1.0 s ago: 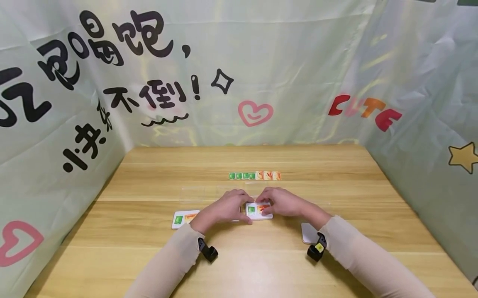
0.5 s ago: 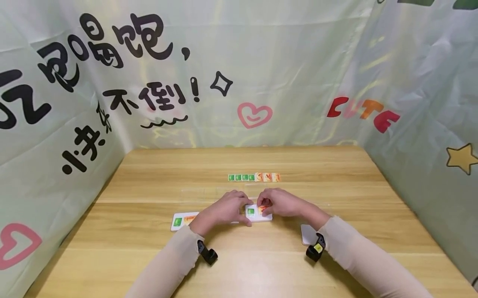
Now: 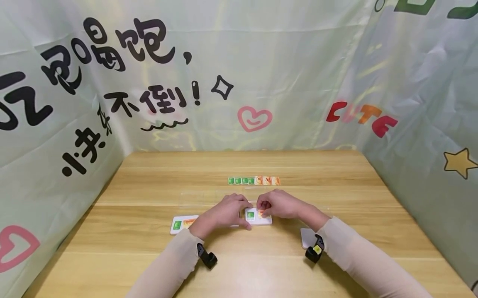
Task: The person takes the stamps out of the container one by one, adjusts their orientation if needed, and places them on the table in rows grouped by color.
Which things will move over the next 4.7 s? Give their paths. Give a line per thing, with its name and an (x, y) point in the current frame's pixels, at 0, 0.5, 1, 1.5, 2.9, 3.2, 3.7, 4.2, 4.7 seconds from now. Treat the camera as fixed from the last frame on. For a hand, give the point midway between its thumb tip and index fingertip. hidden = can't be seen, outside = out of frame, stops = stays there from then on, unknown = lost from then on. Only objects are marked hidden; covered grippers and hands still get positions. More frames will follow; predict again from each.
orange and cream stamp: (263, 214) (263, 213) (265, 210) (267, 206) (280, 185) (282, 183) (284, 179) stops
right hand: (265, 214) (263, 214) (265, 210) (268, 204) (283, 182) (285, 179) (288, 175) stops

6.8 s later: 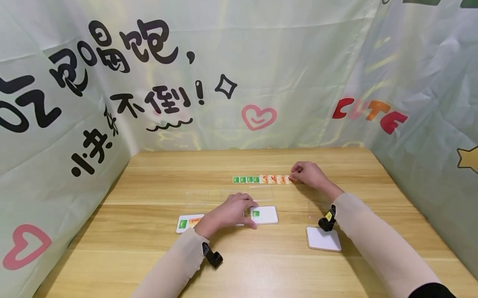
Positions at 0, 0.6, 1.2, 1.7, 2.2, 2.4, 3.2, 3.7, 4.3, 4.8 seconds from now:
right hand: (296, 174) (293, 176) (288, 183) (281, 193) (274, 204) (273, 207) (269, 217) stops

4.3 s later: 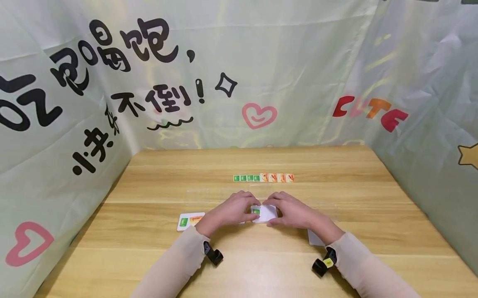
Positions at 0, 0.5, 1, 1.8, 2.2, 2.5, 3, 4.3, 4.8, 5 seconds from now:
green stamp: (256, 212) (256, 212) (256, 213) (257, 214) (256, 214) (256, 213) (257, 212) (253, 201) (248, 193) (244, 189)
left hand: (264, 213) (263, 215) (262, 216) (263, 217) (261, 216) (262, 215) (262, 212) (258, 200) (254, 190) (251, 186)

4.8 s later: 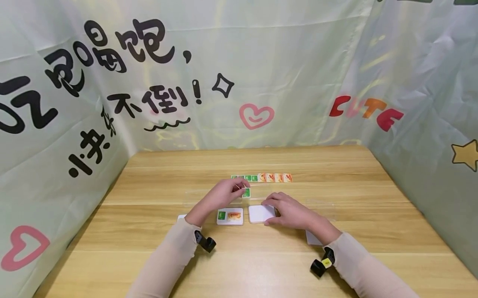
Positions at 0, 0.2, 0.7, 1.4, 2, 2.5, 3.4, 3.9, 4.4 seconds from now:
green stamp: (246, 193) (242, 189) (238, 185) (231, 178) stops
left hand: (252, 191) (248, 187) (244, 182) (237, 176) (232, 176) stops

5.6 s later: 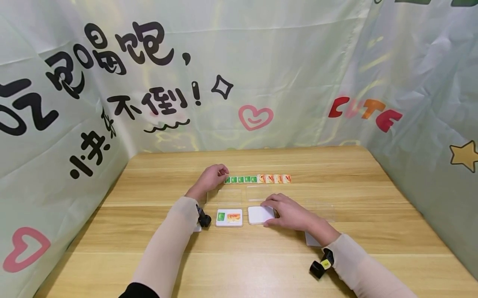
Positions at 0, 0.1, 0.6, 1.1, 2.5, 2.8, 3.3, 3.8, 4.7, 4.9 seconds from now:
left hand: (232, 176) (232, 176) (230, 178) (227, 184) (226, 209) (227, 213) (228, 217) stops
right hand: (266, 216) (266, 216) (266, 216) (266, 214) (242, 209) (238, 210) (235, 215) stops

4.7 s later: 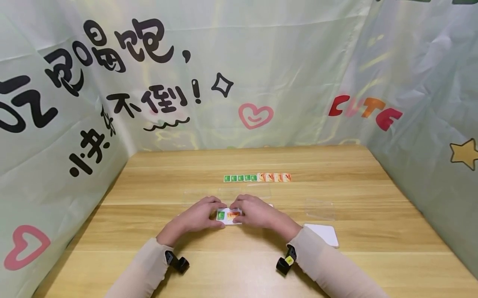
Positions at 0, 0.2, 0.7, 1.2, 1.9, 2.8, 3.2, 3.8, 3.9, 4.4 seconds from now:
orange and cream stamp: (233, 215) (233, 215) (234, 215) (235, 215) (235, 213) (237, 210) (238, 209) (239, 207) (240, 206) (241, 201)
right hand: (235, 217) (236, 216) (236, 216) (238, 217) (237, 213) (239, 210) (240, 208) (242, 205) (243, 204) (245, 198)

